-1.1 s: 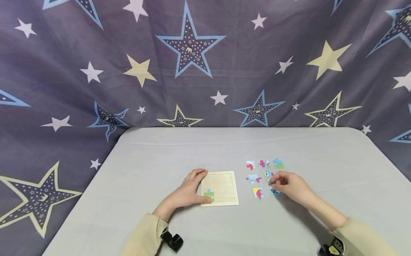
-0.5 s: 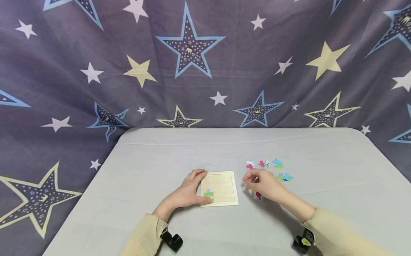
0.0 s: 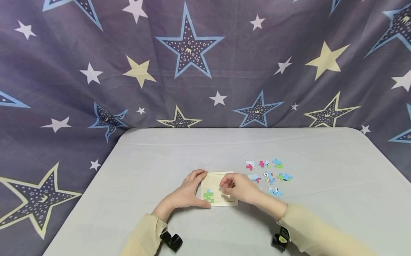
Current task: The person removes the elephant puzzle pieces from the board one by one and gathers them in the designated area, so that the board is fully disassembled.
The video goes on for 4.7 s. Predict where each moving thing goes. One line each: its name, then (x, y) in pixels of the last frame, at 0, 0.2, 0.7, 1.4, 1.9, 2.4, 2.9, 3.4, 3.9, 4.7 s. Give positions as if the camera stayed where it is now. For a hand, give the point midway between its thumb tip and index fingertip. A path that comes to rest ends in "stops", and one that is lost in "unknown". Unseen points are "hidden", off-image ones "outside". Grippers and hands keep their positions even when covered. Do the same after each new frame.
green corner puzzle piece: (209, 196) (209, 196) (209, 196) (208, 196) (208, 195) (210, 194) (220, 192) (233, 187) (248, 183) (267, 182)
right hand: (218, 189) (212, 191) (205, 195) (206, 195) (206, 193) (208, 190) (217, 187) (230, 182) (245, 179) (264, 177)

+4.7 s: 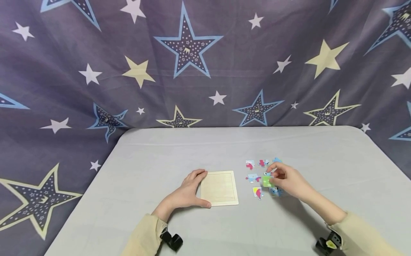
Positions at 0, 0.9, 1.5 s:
green corner puzzle piece: (268, 181) (285, 182) hidden
right hand: (264, 176) (281, 177) unknown

